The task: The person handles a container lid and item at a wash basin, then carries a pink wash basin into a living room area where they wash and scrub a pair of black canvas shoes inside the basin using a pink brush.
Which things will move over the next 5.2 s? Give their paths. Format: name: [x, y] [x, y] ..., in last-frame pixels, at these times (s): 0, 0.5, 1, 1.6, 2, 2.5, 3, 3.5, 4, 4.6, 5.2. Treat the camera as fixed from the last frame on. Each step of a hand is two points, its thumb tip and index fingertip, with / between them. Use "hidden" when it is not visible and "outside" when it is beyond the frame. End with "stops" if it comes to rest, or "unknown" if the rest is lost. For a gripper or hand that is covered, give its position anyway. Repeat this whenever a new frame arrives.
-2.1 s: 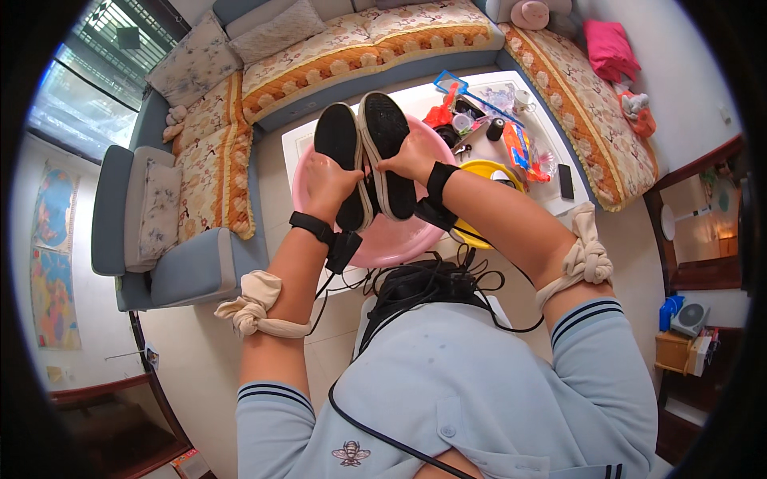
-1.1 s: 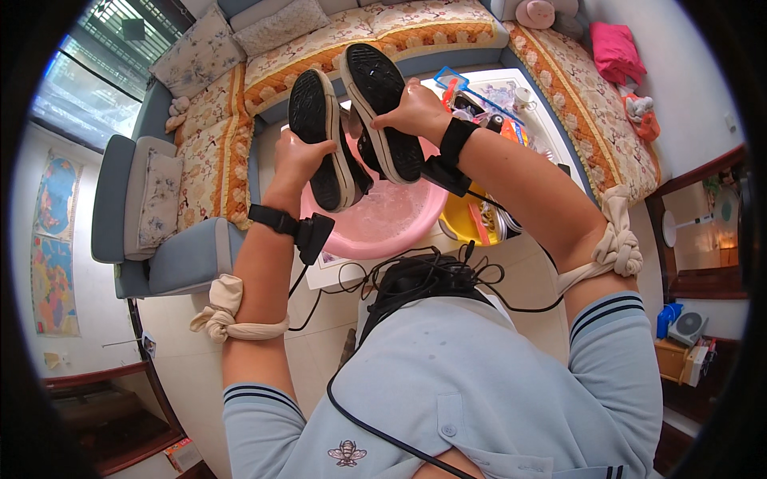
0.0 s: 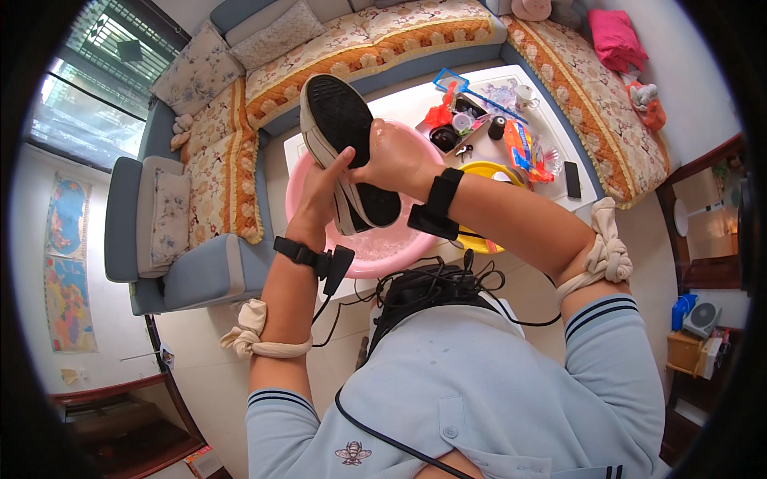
black shoe with black sole: [340, 186] [337, 121] [341, 122] [358, 142] [385, 171] [377, 171] hidden hidden hidden hidden [391, 145]
black shoe with black sole: [350, 148] [315, 157] [314, 155] [326, 165] [346, 173] [336, 173] [332, 172] [346, 169] [360, 166] [360, 166] [435, 137]
left hand: [347, 151]/[350, 146] [318, 155]/[324, 144] [322, 156]/[323, 145] [338, 176]/[325, 155] [366, 192]/[346, 155] [357, 203]/[336, 154] [355, 187]/[328, 152] [369, 194]/[343, 146] [372, 190]/[354, 145] [371, 191]/[355, 147] [358, 164]/[334, 130]
right hand: [347, 174]/[374, 135] [349, 147]/[355, 127] [358, 150]/[347, 164] [362, 155]/[362, 144] [353, 176]/[345, 100] [347, 165]/[351, 113] [344, 169]/[334, 117] [358, 169]/[355, 117] [366, 168]/[370, 114] [368, 168]/[371, 116] [468, 123]/[471, 88]

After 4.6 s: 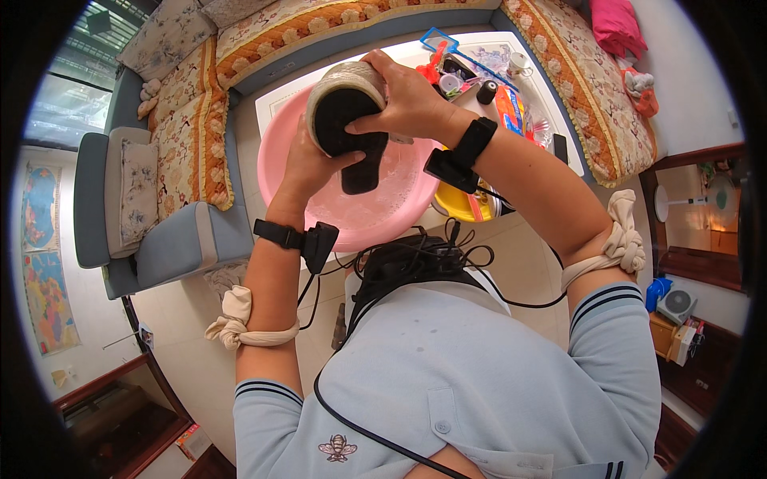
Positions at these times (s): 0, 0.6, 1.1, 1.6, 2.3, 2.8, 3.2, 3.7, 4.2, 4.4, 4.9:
black shoe with black sole: hidden [388, 103] [483, 113] [464, 150] [454, 156] stops
black shoe with black sole: [351, 127] [451, 98] [519, 124] [466, 169] [463, 162] stops
black canvas sneaker with white toe cap: [493, 194] [493, 194] [493, 194] [493, 194] [493, 194] [501, 165] [361, 153] [330, 179] [333, 186] [337, 182] [351, 171]
black canvas sneaker with white toe cap: [503, 199] [503, 199] [503, 199] [503, 199] [505, 166] [515, 148] [503, 166] [499, 169] [495, 180] [497, 177] [513, 161]
left hand: [354, 154]/[337, 103] [343, 123]/[314, 84] [314, 143]/[299, 117] [305, 182]/[294, 159] [308, 183]/[297, 161] [323, 184]/[314, 169] [346, 148]/[361, 156] [333, 178]/[334, 169] [343, 190]/[316, 161] [346, 190]/[319, 159] [363, 187]/[322, 158]
right hand: [354, 128]/[360, 69] [476, 84]/[480, 46] [528, 123]/[543, 99] [454, 181]/[455, 156] [495, 191]/[514, 176] [516, 156]/[518, 161] [384, 156]/[389, 153] [483, 137]/[481, 137] [484, 206]/[502, 200] [493, 197]/[505, 193] [539, 180]/[542, 165]

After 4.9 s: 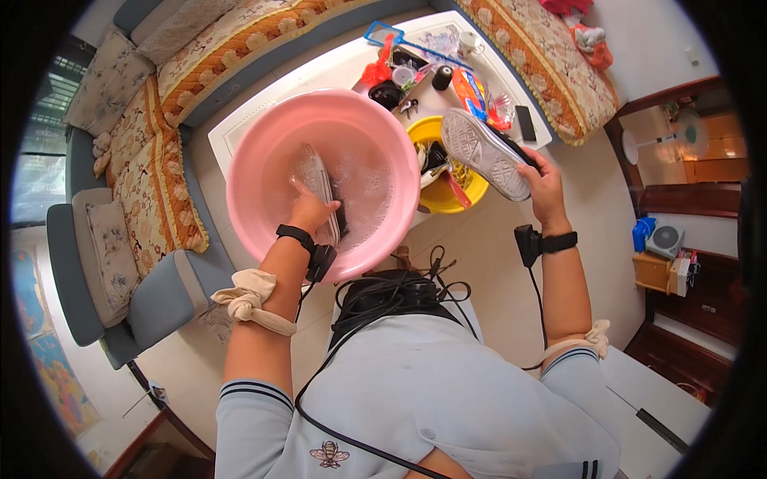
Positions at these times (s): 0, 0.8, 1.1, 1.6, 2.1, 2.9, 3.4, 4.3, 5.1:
black canvas sneaker with white toe cap: [321, 192] [307, 186] [318, 184] [333, 179] [341, 179] [316, 178] [325, 175] [322, 171] [300, 173]
black canvas sneaker with white toe cap: [488, 153] [340, 175] [340, 183] [344, 171] [368, 169] [348, 177] [356, 173] [352, 169] [350, 183]
left hand: [337, 206]/[288, 186] [330, 198]/[303, 198] [335, 198]/[297, 181] [344, 215]/[334, 178] [344, 216]/[345, 182] [334, 201]/[306, 185] [336, 207]/[317, 190] [335, 199]/[327, 196] [311, 197]/[293, 182]
right hand: [516, 166]/[515, 150] [364, 170]/[363, 173] [350, 190]/[358, 169] [344, 202]/[356, 167] [375, 189]/[378, 183] [365, 174]/[361, 152] [348, 199]/[368, 186] [342, 197]/[348, 195] [337, 190]/[377, 142]

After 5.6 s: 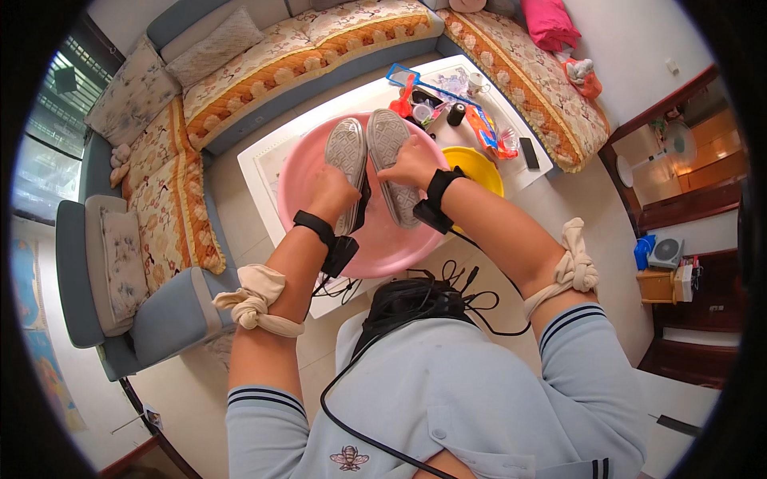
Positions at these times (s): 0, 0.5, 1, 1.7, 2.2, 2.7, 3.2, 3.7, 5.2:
black canvas sneaker with white toe cap: [346, 174] [348, 193] [341, 198] [340, 193] [340, 190] [330, 168] [328, 142] [337, 147] [309, 150]
black canvas sneaker with white toe cap: [394, 165] [385, 190] [375, 195] [374, 191] [382, 185] [376, 155] [381, 132] [381, 138] [328, 137]
left hand: [356, 196]/[338, 179] [362, 214]/[329, 186] [356, 216]/[339, 206] [359, 217]/[332, 188] [352, 210]/[320, 182] [347, 190]/[311, 153] [343, 171]/[303, 129] [351, 169]/[322, 137] [336, 163]/[330, 142]
right hand: [377, 180]/[412, 140] [366, 202]/[405, 167] [366, 214]/[386, 184] [372, 210]/[376, 204] [367, 201]/[404, 159] [365, 169]/[395, 122] [368, 148]/[406, 99] [371, 155]/[393, 109] [335, 168]/[338, 133]

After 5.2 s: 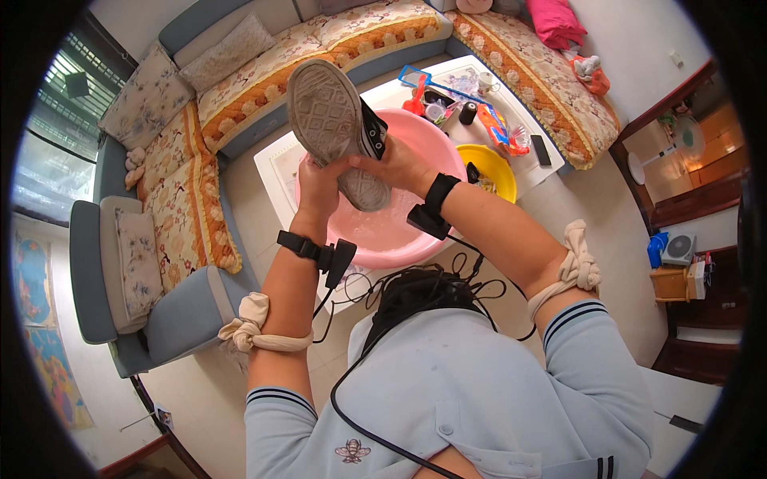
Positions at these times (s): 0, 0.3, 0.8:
black canvas sneaker with white toe cap: [326, 144] [327, 143] [358, 94]
black canvas sneaker with white toe cap: [344, 132] [341, 128] [365, 149]
left hand: [353, 157]/[346, 137] [355, 156]/[348, 136] [376, 183]/[366, 149]
right hand: [352, 161]/[354, 128] [355, 155]/[359, 117] [379, 184]/[364, 127]

